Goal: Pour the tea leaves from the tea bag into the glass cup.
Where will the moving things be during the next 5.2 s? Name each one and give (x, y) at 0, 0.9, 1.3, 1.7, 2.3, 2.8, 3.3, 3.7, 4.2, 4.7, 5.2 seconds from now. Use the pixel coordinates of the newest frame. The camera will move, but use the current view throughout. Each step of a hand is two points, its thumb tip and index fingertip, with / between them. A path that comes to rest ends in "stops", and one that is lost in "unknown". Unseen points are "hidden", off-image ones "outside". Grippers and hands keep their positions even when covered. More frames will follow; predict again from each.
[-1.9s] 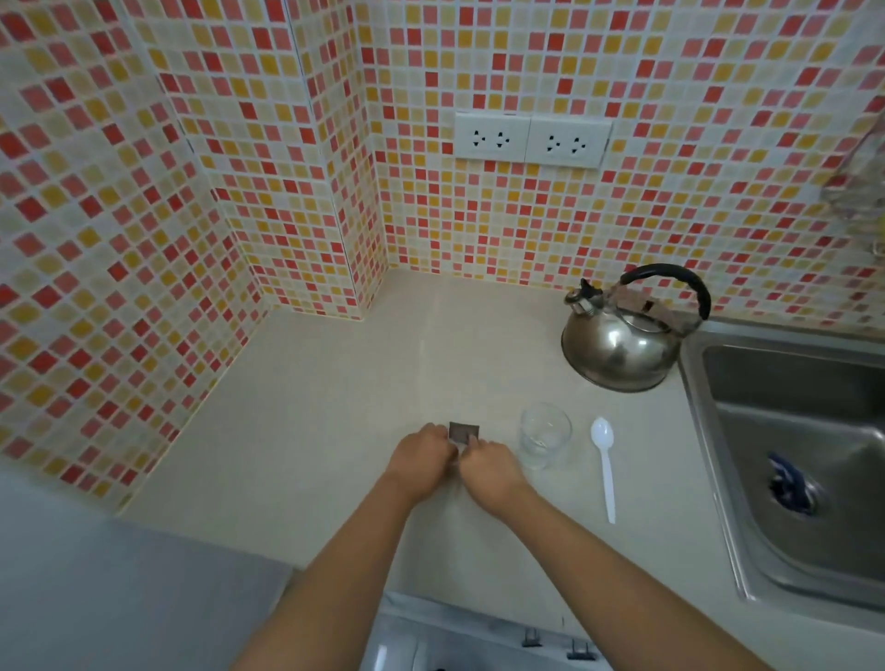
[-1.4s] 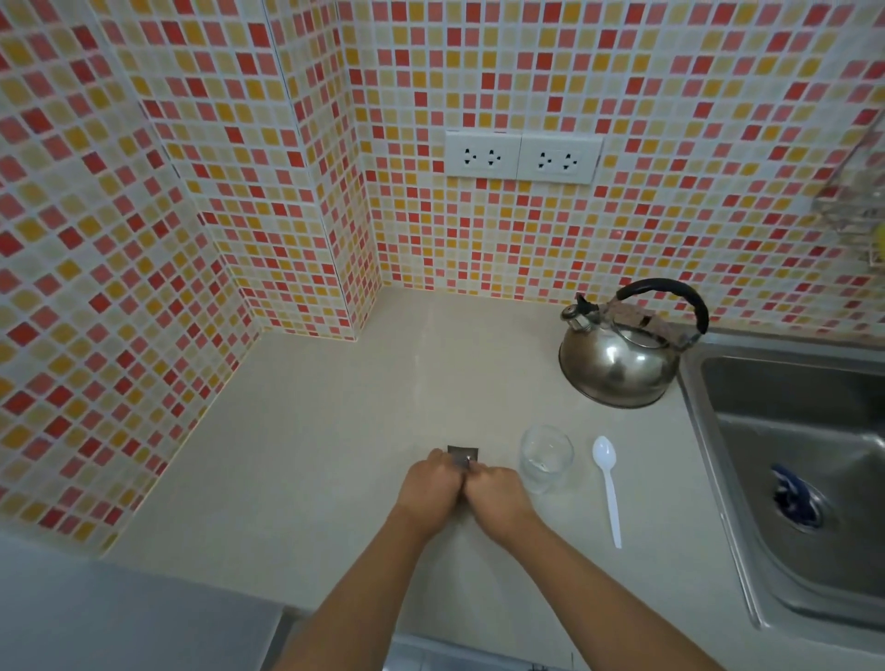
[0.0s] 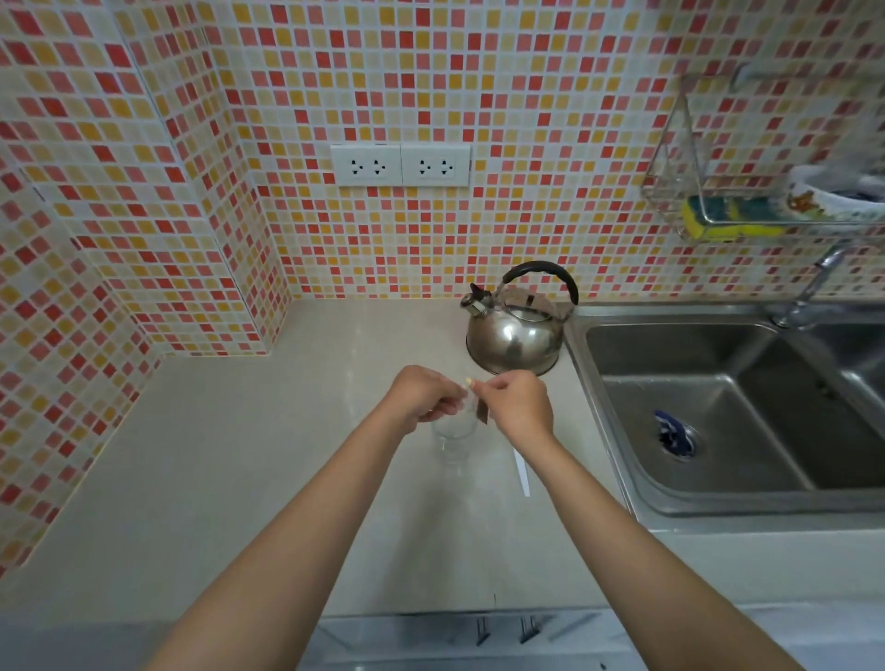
small clear plastic tea bag: (478, 403) (464, 396) (463, 395) (462, 396) (457, 397) (430, 397) (436, 394) (438, 400) (444, 410) (452, 417) hidden
white plastic spoon: (521, 470) (521, 470) (521, 470) (521, 470) (521, 470) (516, 443) (514, 383) (494, 395) (489, 413) (491, 420) (494, 430)
left hand: (464, 394)/(460, 401) (461, 401)/(462, 404) (455, 388)/(452, 383) (479, 409)/(471, 367) (473, 400)/(465, 365) (452, 398)/(445, 367) (451, 400)/(451, 369) (457, 407)/(460, 376) (447, 423)/(461, 396) (446, 416)/(459, 403) (444, 408)/(449, 407)
right hand: (471, 379)/(480, 398) (476, 399)/(469, 410) (477, 395)/(480, 412) (481, 382)/(475, 396) (483, 386)/(473, 387) (511, 447)/(525, 449) (531, 399)/(515, 384) (506, 405)/(495, 390) (498, 422)/(488, 408) (498, 431)/(492, 420) (495, 439)/(489, 428)

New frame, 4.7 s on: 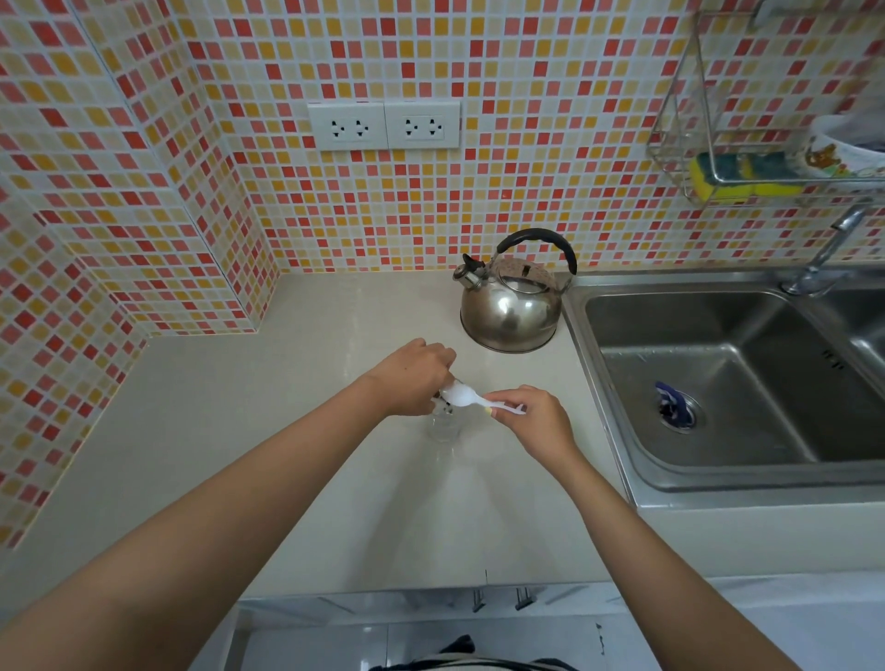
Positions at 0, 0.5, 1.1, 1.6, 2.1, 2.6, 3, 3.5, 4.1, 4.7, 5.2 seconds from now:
small clear plastic tea bag: (442, 396) hidden hidden hidden hidden (429, 384) (441, 360) (442, 354) (445, 376) (449, 371) (444, 360)
white plastic spoon: (480, 400) (483, 409) (484, 407) (482, 399) (519, 397) (510, 443) (505, 426) stops
left hand: (436, 394)/(449, 380) (433, 386)/(439, 385) (435, 378)/(441, 378) (427, 375)/(437, 371) (426, 384)/(434, 362) (430, 389)/(436, 362) (457, 374)/(443, 340) (425, 355)/(425, 350) (435, 355)/(437, 360) (443, 358)/(442, 358) (426, 368)/(426, 367)
right hand: (490, 409)/(484, 398) (487, 417)/(481, 406) (487, 414)/(482, 405) (487, 413)/(483, 395) (525, 413)/(525, 419) (511, 446)/(517, 457) (462, 363)/(464, 391) (452, 351)/(452, 356) (448, 358)/(447, 362) (452, 353)/(450, 359) (464, 346)/(461, 342)

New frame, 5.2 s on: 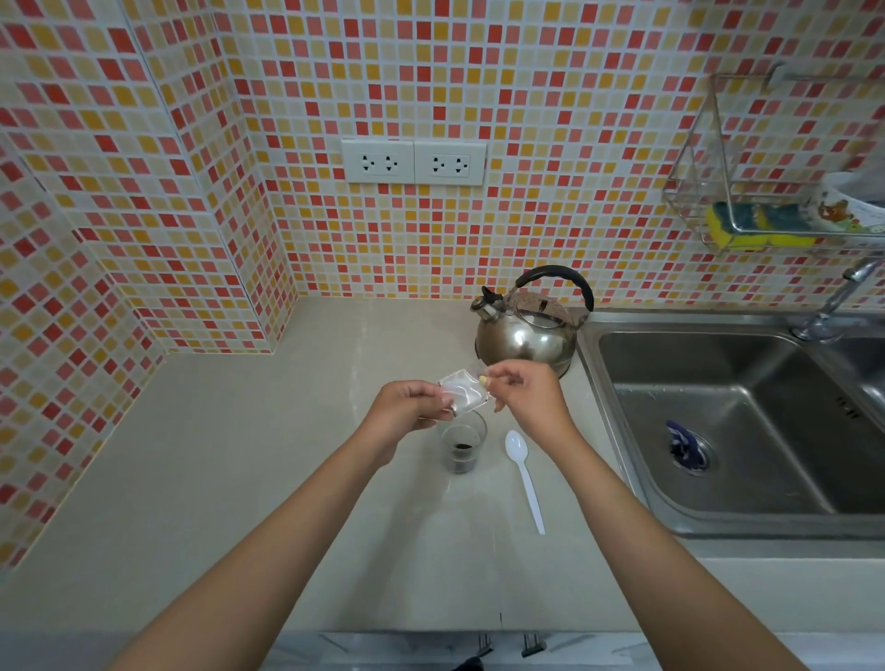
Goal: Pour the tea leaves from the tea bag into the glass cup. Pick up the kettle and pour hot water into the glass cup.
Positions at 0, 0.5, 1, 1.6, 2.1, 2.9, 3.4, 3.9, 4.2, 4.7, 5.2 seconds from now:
small clear plastic tea bag: (465, 392) (402, 399) (378, 458) (380, 458) stops
steel kettle with black handle: (527, 336) (527, 336) (527, 336) (527, 336) (525, 339) (528, 345) (539, 327) (565, 348) (579, 387) (581, 422) (574, 433)
left hand: (449, 400)/(449, 399) (375, 397)/(375, 398) (358, 458)/(367, 457) (367, 430)/(367, 432) (480, 291)/(476, 277) (492, 289)/(487, 284) (492, 281)/(488, 272) (503, 290)/(499, 274) (505, 341)/(502, 327) (495, 392)/(492, 373) (489, 405)/(485, 386)
right hand: (486, 379)/(484, 375) (427, 400)/(418, 400) (409, 457)/(393, 447) (404, 466)/(403, 453) (544, 283)/(557, 253) (548, 284)/(539, 268) (559, 260)/(549, 240) (568, 265)/(557, 237) (566, 314)/(550, 284) (546, 358)/(527, 332) (538, 373)/(518, 350)

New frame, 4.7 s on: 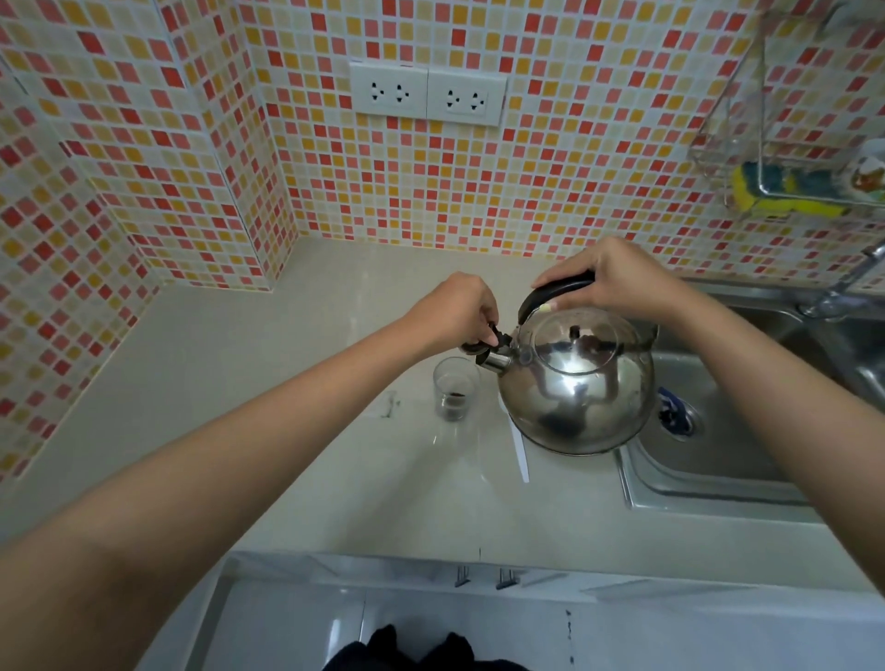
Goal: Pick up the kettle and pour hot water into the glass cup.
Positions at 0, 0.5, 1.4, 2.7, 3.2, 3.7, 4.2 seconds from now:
steel kettle with black handle: (575, 379) (567, 390) (579, 390) (579, 342) (551, 289) (533, 302) (532, 305)
left hand: (493, 341)/(491, 323) (485, 354)/(483, 336) (495, 353)/(493, 335) (497, 289)/(500, 275) (496, 250)/(493, 242) (491, 262)/(486, 256) (492, 261)/(488, 256)
right hand: (547, 310)/(531, 282) (537, 325)/(520, 300) (549, 325)/(530, 300) (583, 258)/(582, 244) (563, 234)/(564, 228) (551, 254)/(552, 248) (557, 257)/(551, 244)

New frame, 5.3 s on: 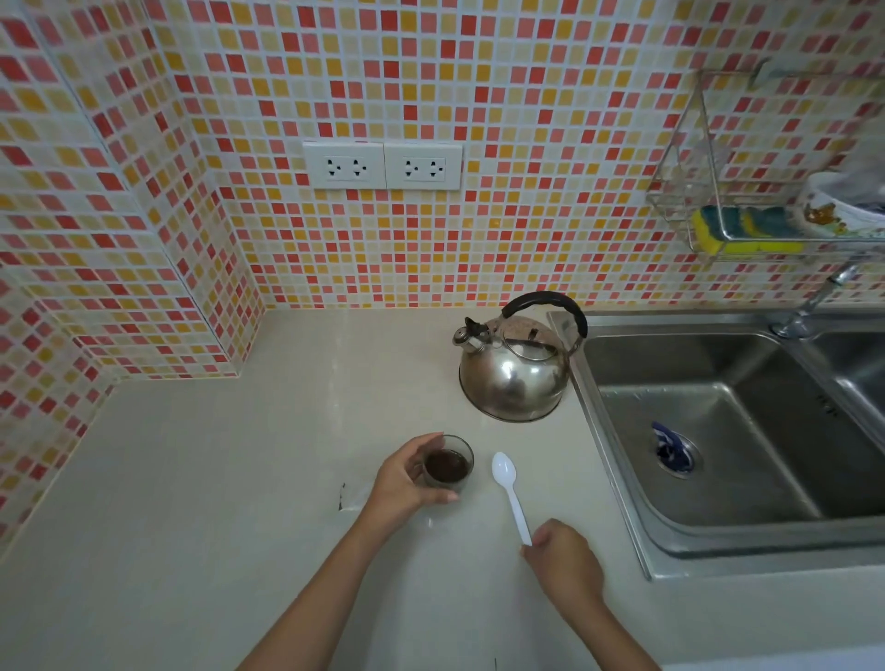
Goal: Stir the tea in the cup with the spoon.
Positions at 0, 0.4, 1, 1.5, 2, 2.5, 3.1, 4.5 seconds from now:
white plastic spoon: (513, 498) (530, 475) (462, 458) (453, 450) (452, 455) (459, 445) (455, 444) (451, 444)
right hand: (525, 545)/(532, 547) (565, 491)/(561, 488) (467, 442)/(461, 451) (457, 439)/(452, 450) (458, 440)/(454, 454) (460, 428)/(460, 443) (453, 428)/(452, 437) (455, 432)/(451, 440)

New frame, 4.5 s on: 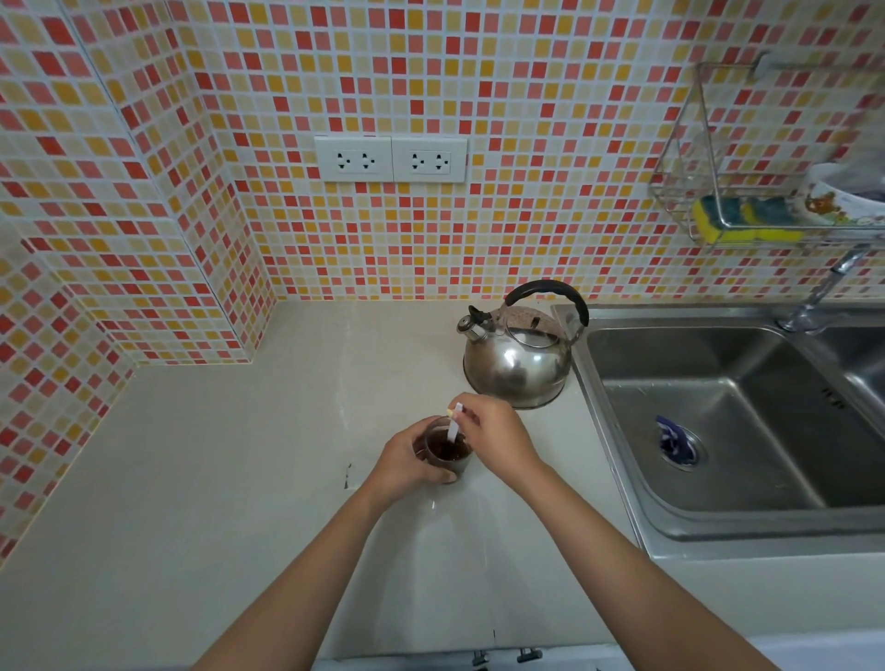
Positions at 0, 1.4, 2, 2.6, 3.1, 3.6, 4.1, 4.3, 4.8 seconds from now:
right hand: (456, 411)/(453, 419) (477, 410)/(472, 421) (453, 417)/(450, 428) (476, 407)/(469, 416) (479, 408)/(473, 419) (480, 409)/(470, 415) (479, 411)/(470, 418) (464, 406)/(467, 423) (455, 413)/(456, 430)

